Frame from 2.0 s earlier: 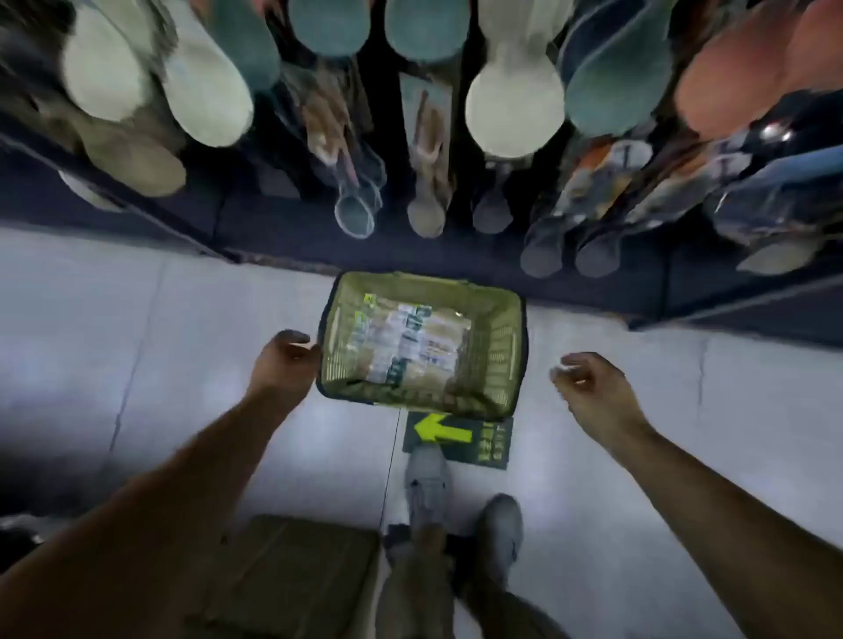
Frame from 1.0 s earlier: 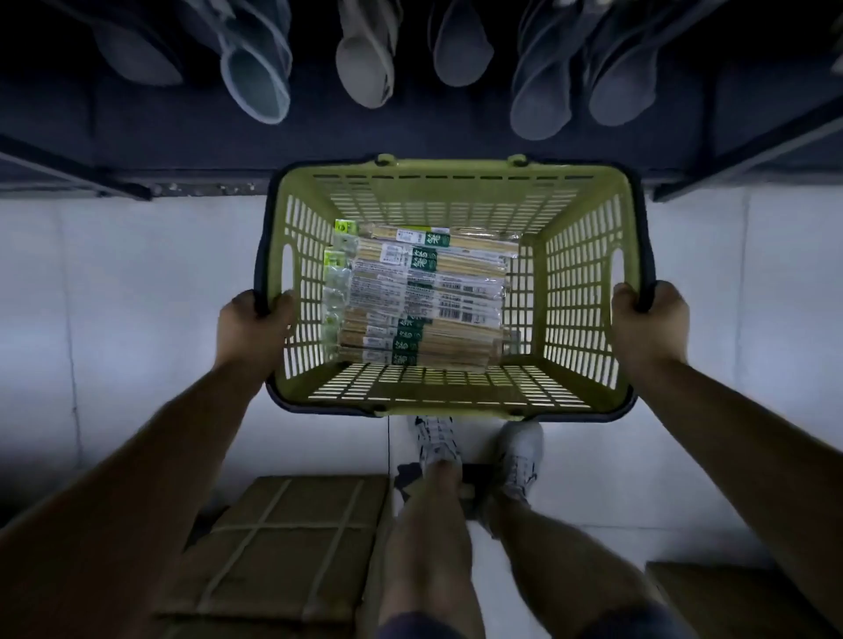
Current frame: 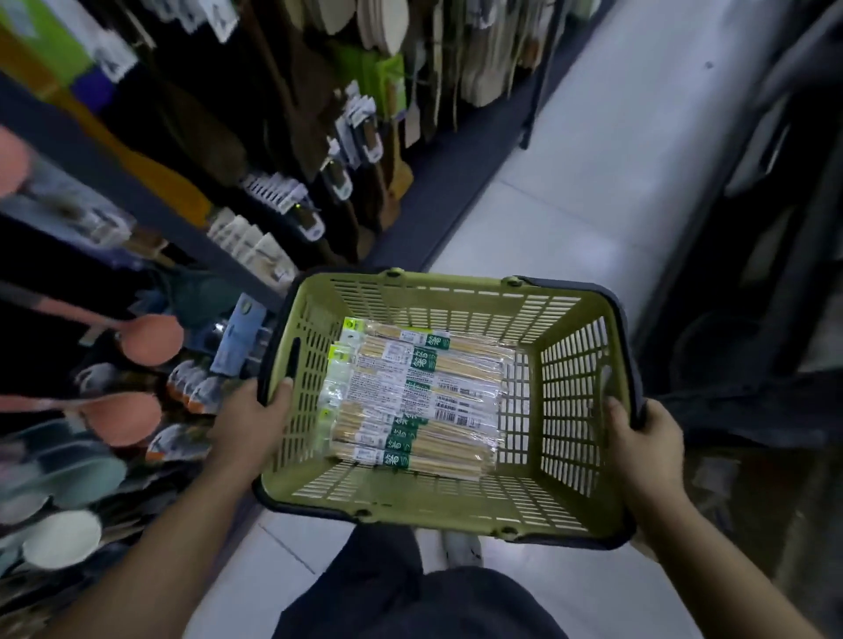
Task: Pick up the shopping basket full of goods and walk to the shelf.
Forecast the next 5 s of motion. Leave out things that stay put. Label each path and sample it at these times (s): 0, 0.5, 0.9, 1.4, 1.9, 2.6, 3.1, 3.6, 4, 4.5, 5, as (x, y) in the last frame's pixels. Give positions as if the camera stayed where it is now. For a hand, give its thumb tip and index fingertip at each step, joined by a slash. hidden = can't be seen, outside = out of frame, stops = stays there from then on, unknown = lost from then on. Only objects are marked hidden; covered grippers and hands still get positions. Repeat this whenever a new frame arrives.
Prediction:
green shopping basket: (448, 406) (536, 229) (633, 114) outside outside outside outside outside outside outside outside
left hand: (286, 380)/(286, 400) (413, 169)/(407, 185) (519, 49)/(508, 67) outside outside outside outside outside outside outside outside
right hand: (614, 398)/(608, 407) (695, 258)/(685, 271) (781, 130)/(777, 143) outside outside outside outside outside outside outside outside

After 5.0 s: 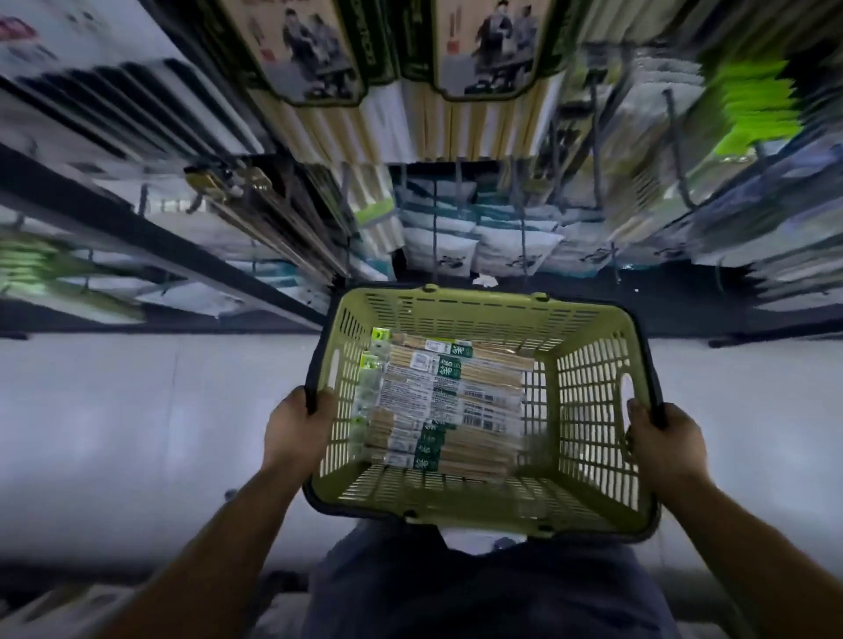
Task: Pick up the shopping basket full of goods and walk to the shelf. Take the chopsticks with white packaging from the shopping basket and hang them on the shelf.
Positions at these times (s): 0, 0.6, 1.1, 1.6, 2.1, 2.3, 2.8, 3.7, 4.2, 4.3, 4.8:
green shopping basket: (481, 414) (476, 403) (474, 379) stops
bunch of white chopstick packs: hidden hidden hidden hidden (436, 375) (441, 376) (417, 374) (401, 385) (412, 386) (408, 384) (396, 380)
left hand: (325, 388)/(323, 411) (380, 401)/(381, 415) (391, 380)/(390, 391) (395, 383)/(390, 389) (395, 379)/(392, 386) (396, 380)/(392, 386) (419, 374)/(421, 378) (396, 376)/(401, 380) (410, 373)/(408, 368) (407, 376)/(404, 370) (397, 372)/(397, 375)
right hand: (637, 402)/(633, 425) (567, 390)/(571, 394) (548, 368)/(552, 381) (512, 376)/(512, 368) (457, 392)/(458, 373) (464, 384)/(459, 377) (424, 391)/(427, 385) (445, 374)/(450, 371) (410, 383)/(404, 375) (410, 391)/(407, 379) (444, 377)/(447, 358)

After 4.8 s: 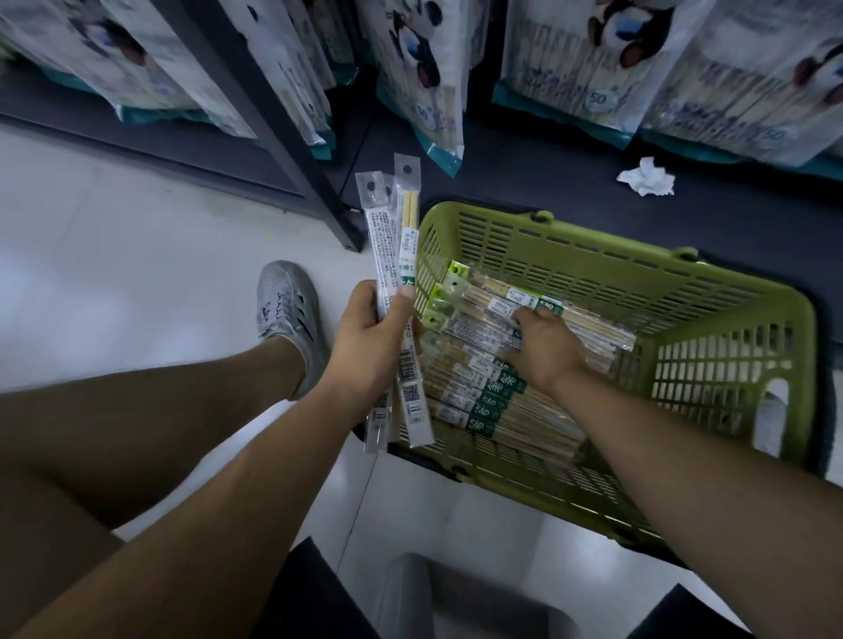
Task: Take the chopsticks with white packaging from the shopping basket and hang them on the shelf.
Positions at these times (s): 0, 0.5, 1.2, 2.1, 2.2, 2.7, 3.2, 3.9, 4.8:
bunch of white chopstick packs: (398, 310) (399, 310) (416, 321) (413, 318) (414, 319) (442, 323) (396, 314) (412, 316) outside
white chopstick pack: hidden hidden hidden hidden hidden hidden (520, 316) (531, 296) hidden
left hand: (405, 285)/(404, 296) (410, 288)/(411, 304) (418, 290)/(429, 296) (420, 293)/(422, 290) (425, 292)/(422, 286) (464, 315)/(468, 296) (412, 305)/(405, 297) (439, 311)/(432, 301) (618, 7)/outside
right hand: (499, 352)/(516, 319) (505, 318)/(510, 321) (433, 299)/(428, 316) (540, 324)/(545, 313) (545, 317)/(549, 311) (476, 313)/(472, 309) (541, 323)/(540, 309) (537, 306)/(540, 302) unknown

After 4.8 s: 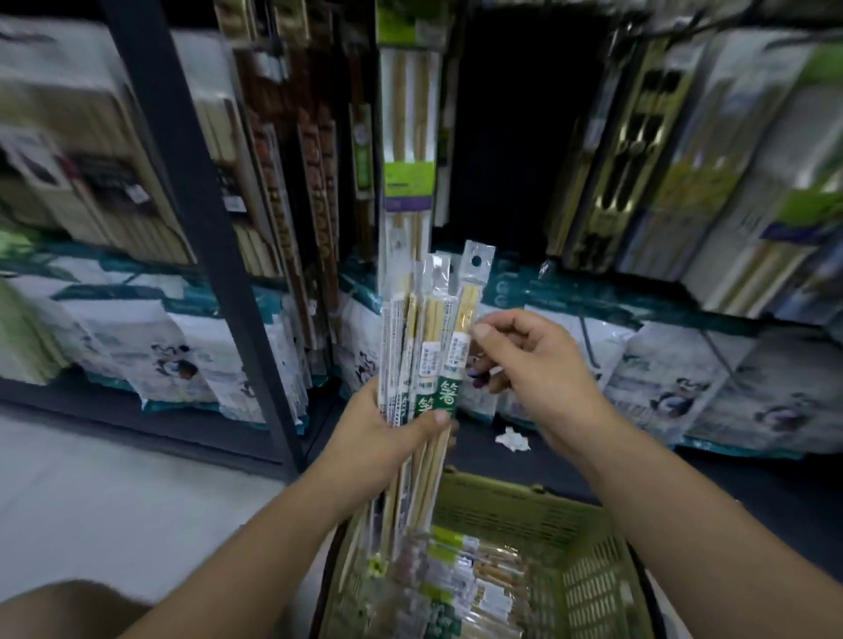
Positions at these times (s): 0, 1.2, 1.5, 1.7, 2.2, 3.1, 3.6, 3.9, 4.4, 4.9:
bunch of white chopstick packs: (415, 395) (378, 248) (389, 247) (387, 234) (377, 203) (358, 209) (365, 205) (368, 206) (372, 205) (359, 204)
white chopstick pack: (449, 385) (433, 177) (437, 172) (444, 180) (420, 127) (420, 127) (420, 127) (420, 127) hidden hidden
white chopstick pack: hidden hidden hidden hidden hidden (452, 186) (466, 202) (459, 197) (448, 160) hidden
white chopstick pack: hidden hidden hidden hidden hidden (380, 196) (390, 195) (391, 196) (400, 199) (433, 185)
left hand: (440, 414)/(430, 379) (418, 247)/(403, 216) (425, 241)/(417, 223) (422, 233)/(416, 215) (421, 201)/(410, 173) (394, 201)/(392, 194) (401, 198)/(403, 188) (404, 202)/(405, 195) (415, 205)/(409, 187) (389, 179)/(403, 190)
right hand: (476, 327)/(471, 332) (476, 26)/(465, 80) (478, 18)/(469, 73) (480, 33)/(468, 85) (406, 118)/(417, 130) (463, 43)/(454, 55) (479, 35)/(482, 91) (475, 23)/(489, 83) (464, 65)/(470, 99) (450, 42)/(449, 59)

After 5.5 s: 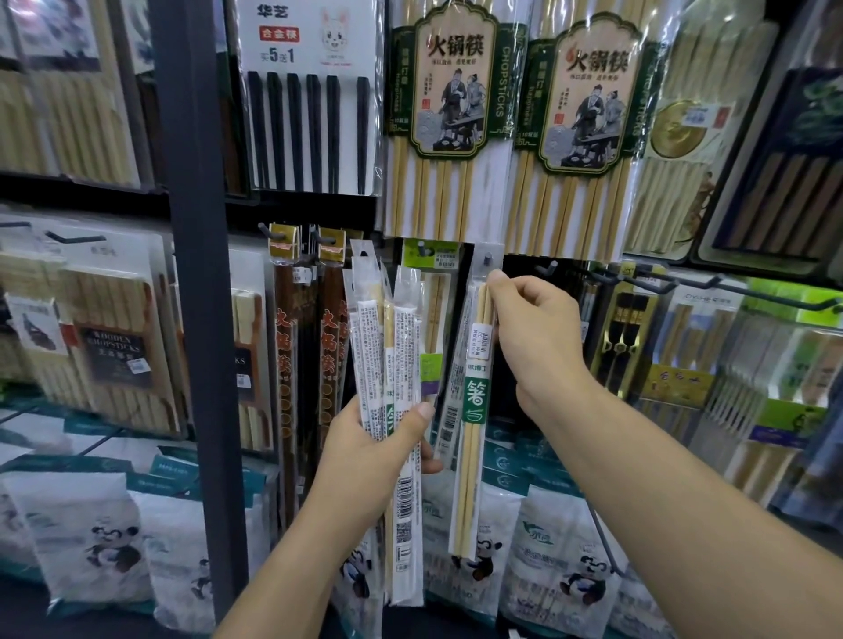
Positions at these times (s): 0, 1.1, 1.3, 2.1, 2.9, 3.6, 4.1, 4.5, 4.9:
bunch of white chopstick packs: (391, 419) (389, 418) (388, 423) (387, 411) (385, 420) (397, 420) (395, 419) (399, 420) (409, 425)
white chopstick pack: (407, 428) (474, 392) (475, 392) hidden hidden hidden hidden hidden hidden
white chopstick pack: hidden hidden hidden (459, 415) (468, 366) (477, 416) hidden hidden hidden
white chopstick pack: hidden hidden hidden (407, 431) (398, 436) (454, 405) (465, 394) (471, 386) hidden
white chopstick pack: hidden hidden hidden hidden hidden hidden (414, 402) (422, 404) (448, 401)
left hand: (426, 405)/(426, 397) (425, 409)/(424, 405) (434, 409)/(423, 410) (422, 389)/(431, 393) (405, 397)/(406, 381) (427, 398)/(439, 388) (420, 398)/(431, 392) (428, 406)/(430, 390) (439, 410)/(447, 395)
right hand: (496, 270)/(489, 312) (495, 263)/(487, 293) (494, 263)/(488, 293) (484, 281)/(473, 313) (493, 289)/(491, 318) (487, 276)/(477, 296) (495, 270)/(490, 297) (498, 274)/(496, 307) (463, 285)/(453, 305)

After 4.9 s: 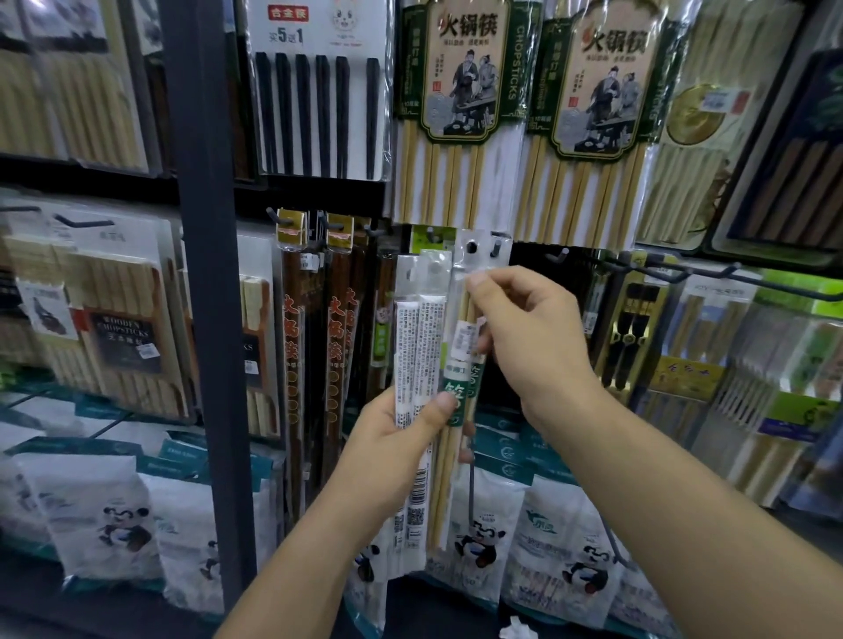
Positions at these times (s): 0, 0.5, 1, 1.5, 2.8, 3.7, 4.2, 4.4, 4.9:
white chopstick pack: (456, 389) (479, 387) (473, 377) hidden hidden hidden hidden hidden hidden
white chopstick pack: hidden hidden (434, 402) (465, 396) (479, 381) hidden hidden hidden hidden
white chopstick pack: hidden hidden hidden (418, 393) (449, 414) (481, 387) (476, 378) hidden hidden
white chopstick pack: hidden hidden hidden (399, 413) (415, 427) (405, 413) (441, 407) (460, 413) (475, 386)
left hand: (447, 396)/(454, 383) (438, 389)/(436, 402) (443, 388)/(454, 395) (427, 377)/(452, 401) (447, 395)/(473, 378) (415, 380)/(444, 413) (449, 395)/(465, 389) (466, 402)/(481, 390) (471, 374)/(478, 380)
right hand: (473, 271)/(462, 292) (505, 258)/(503, 304) (462, 286)/(459, 307) (501, 258)/(492, 289) (480, 291)/(465, 322) (501, 253)/(497, 288) (491, 281)/(480, 308) (496, 283)/(482, 314) (507, 254)/(502, 290)

